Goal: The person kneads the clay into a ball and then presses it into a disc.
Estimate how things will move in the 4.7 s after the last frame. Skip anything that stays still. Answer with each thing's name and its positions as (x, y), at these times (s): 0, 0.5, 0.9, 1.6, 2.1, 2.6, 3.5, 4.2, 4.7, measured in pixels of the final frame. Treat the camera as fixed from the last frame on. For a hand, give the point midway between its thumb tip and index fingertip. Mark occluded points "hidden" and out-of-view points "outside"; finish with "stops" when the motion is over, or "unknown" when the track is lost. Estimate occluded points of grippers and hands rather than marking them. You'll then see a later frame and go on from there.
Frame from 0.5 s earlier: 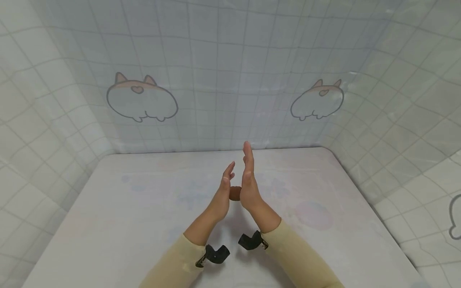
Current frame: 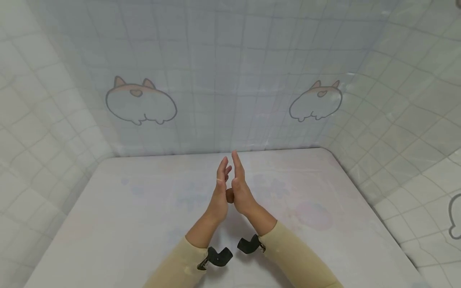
left hand: (216, 167) (213, 163) (217, 164) (220, 170) (208, 158) (220, 166) (215, 167) (221, 169) (223, 176)
right hand: (228, 165) (226, 173) (233, 175) (231, 163) (225, 173) (231, 175) (229, 171) (233, 174) (233, 168)

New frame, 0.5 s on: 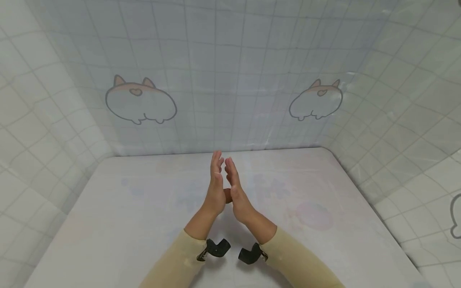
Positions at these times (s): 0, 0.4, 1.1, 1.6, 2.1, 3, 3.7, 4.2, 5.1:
left hand: (213, 161) (217, 163) (219, 169) (207, 157) (219, 165) (214, 165) (220, 168) (223, 175) (217, 166)
right hand: (226, 172) (232, 174) (231, 162) (225, 172) (230, 173) (229, 170) (233, 173) (233, 167) (230, 172)

